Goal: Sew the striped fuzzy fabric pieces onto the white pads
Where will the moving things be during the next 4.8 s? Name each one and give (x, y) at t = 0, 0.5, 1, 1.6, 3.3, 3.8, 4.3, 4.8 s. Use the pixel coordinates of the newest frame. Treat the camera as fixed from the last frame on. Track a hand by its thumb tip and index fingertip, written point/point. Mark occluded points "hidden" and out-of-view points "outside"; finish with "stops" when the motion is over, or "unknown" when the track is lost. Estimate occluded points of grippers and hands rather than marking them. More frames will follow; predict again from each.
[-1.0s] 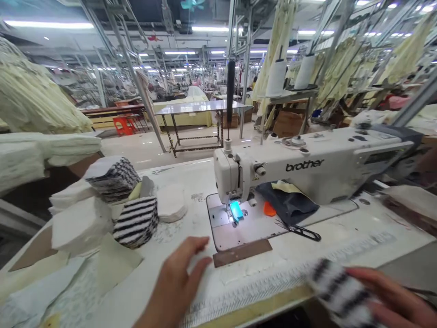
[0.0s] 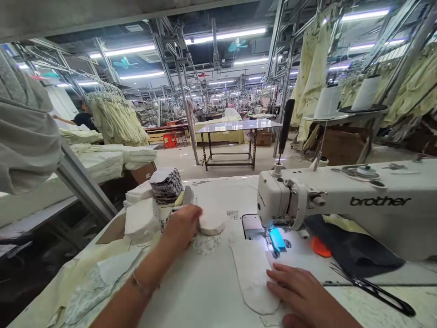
striped fuzzy fabric piece: (166, 216) (183, 225) (192, 224) (259, 275) (253, 272) (255, 275) stops
left hand: (200, 217)/(204, 217) (183, 211)/(183, 206) (194, 217)/(190, 213) (249, 241)/(250, 237) unknown
right hand: (284, 316)/(271, 291) (283, 313)/(274, 298) (287, 305)/(274, 277) (285, 290)/(268, 285) (276, 301)/(276, 294) (282, 292)/(278, 297) (280, 298)/(279, 301) (288, 286)/(280, 285)

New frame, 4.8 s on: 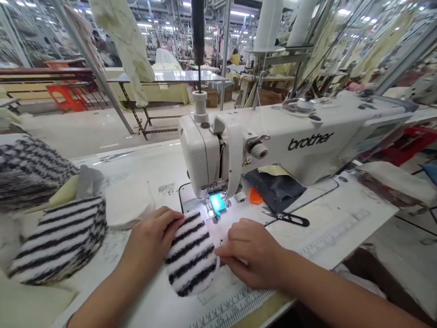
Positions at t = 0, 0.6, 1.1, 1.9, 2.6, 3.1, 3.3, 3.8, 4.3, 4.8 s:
striped fuzzy fabric piece: (191, 254) (191, 255) (201, 261) (207, 246) (208, 248) (206, 232) (207, 228) (203, 226) (198, 214) (202, 216)
left hand: (182, 219)/(184, 221) (180, 219)/(184, 223) (202, 230)/(209, 223) (209, 221)/(216, 213) (211, 224)/(217, 220) (210, 222)/(217, 220) (210, 224)/(215, 227) (209, 220)/(212, 225) (206, 212)/(207, 216) (204, 207)/(204, 211)
right hand: (224, 260)/(216, 260) (223, 272)/(217, 274) (226, 269)/(226, 273) (231, 263)/(226, 264) (230, 261)/(229, 263) (223, 240)/(227, 243) (221, 235)/(226, 238) (220, 228)/(223, 231) (223, 224)/(218, 226) (221, 226)/(217, 227)

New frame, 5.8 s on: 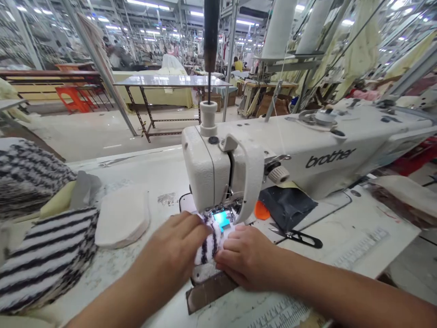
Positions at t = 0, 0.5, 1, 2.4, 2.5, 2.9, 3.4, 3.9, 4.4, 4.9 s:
striped fuzzy fabric piece: (207, 241) (208, 239) (206, 243) (201, 229) (201, 230) (205, 231) (200, 235) (202, 241) (205, 243) (207, 264)
left hand: (197, 234)/(206, 238) (202, 244)/(218, 236) (204, 242)/(217, 233) (197, 246)/(201, 238) (193, 241)/(195, 244) (208, 236)/(212, 239) (209, 237)/(214, 242) (208, 233)/(213, 237) (210, 233)/(215, 235) (204, 252)/(210, 246)
right hand: (219, 265)/(226, 265) (219, 265)/(219, 263) (219, 256)/(223, 255) (218, 249)/(221, 251) (218, 249)/(221, 252) (219, 248)/(224, 252) (223, 240)/(226, 245) (224, 242)/(223, 244) (225, 240)/(224, 242) (231, 280)/(234, 281)

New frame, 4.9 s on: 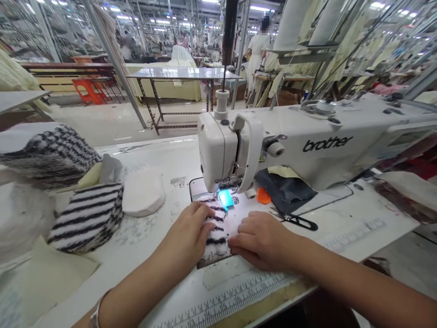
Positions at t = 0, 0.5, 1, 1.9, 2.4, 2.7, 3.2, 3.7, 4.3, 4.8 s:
striped fuzzy fabric piece: (214, 231) (209, 218) (209, 219) (213, 234) (212, 230) (212, 227) (213, 223) (211, 214) (202, 194) (201, 193)
left hand: (211, 221)/(216, 218) (223, 247)/(222, 236) (217, 236)/(221, 237) (217, 223)/(223, 215) (215, 217)/(221, 209) (214, 218)/(223, 213) (219, 215)/(223, 215) (218, 215)/(223, 216) (222, 221)/(221, 218) (221, 218)/(224, 219)
right hand: (233, 244)/(236, 246) (228, 244)/(232, 245) (228, 245)/(226, 234) (233, 247)/(231, 251) (232, 238)/(231, 239) (231, 237)/(229, 238) (231, 227)/(230, 227) (234, 224)/(230, 225) (230, 218)/(227, 216) (233, 222)/(229, 221)

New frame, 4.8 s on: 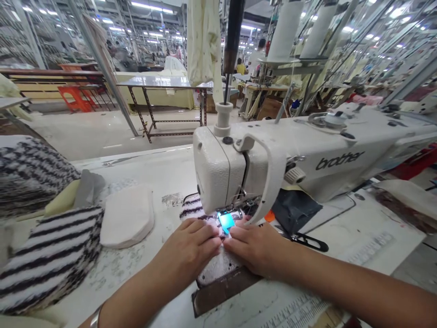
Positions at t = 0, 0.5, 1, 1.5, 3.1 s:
striped fuzzy fabric piece: (197, 214) (195, 211) (194, 208) (192, 207) hidden
left hand: (221, 246)/(225, 246) (218, 245)/(225, 235) (216, 243)/(223, 234) (218, 236)/(223, 237) (150, 280)/(160, 274)
right hand: (235, 247)/(230, 246) (233, 249)/(230, 249) (234, 246)/(231, 247) (233, 241)/(230, 244) (241, 300)/(225, 228)

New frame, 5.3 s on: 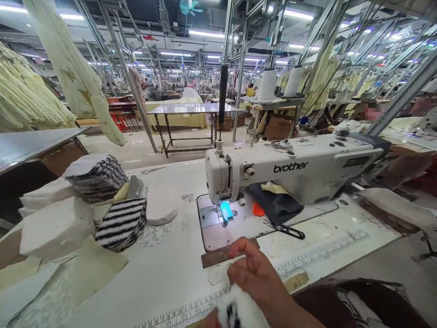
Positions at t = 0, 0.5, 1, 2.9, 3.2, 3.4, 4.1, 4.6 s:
striped fuzzy fabric piece: (239, 311) (255, 293) (255, 287) hidden hidden hidden hidden hidden
white fabric pad: (162, 203) (162, 203) (162, 203) (166, 209) (210, 244) (207, 243) (208, 242) (220, 272)
striped fuzzy fabric piece: (122, 221) (122, 221) (122, 221) (122, 221) (122, 221) (124, 223) (166, 253) (211, 246)
right hand: (233, 259)/(234, 254) (237, 238)/(220, 238) (242, 253)/(236, 246) unknown

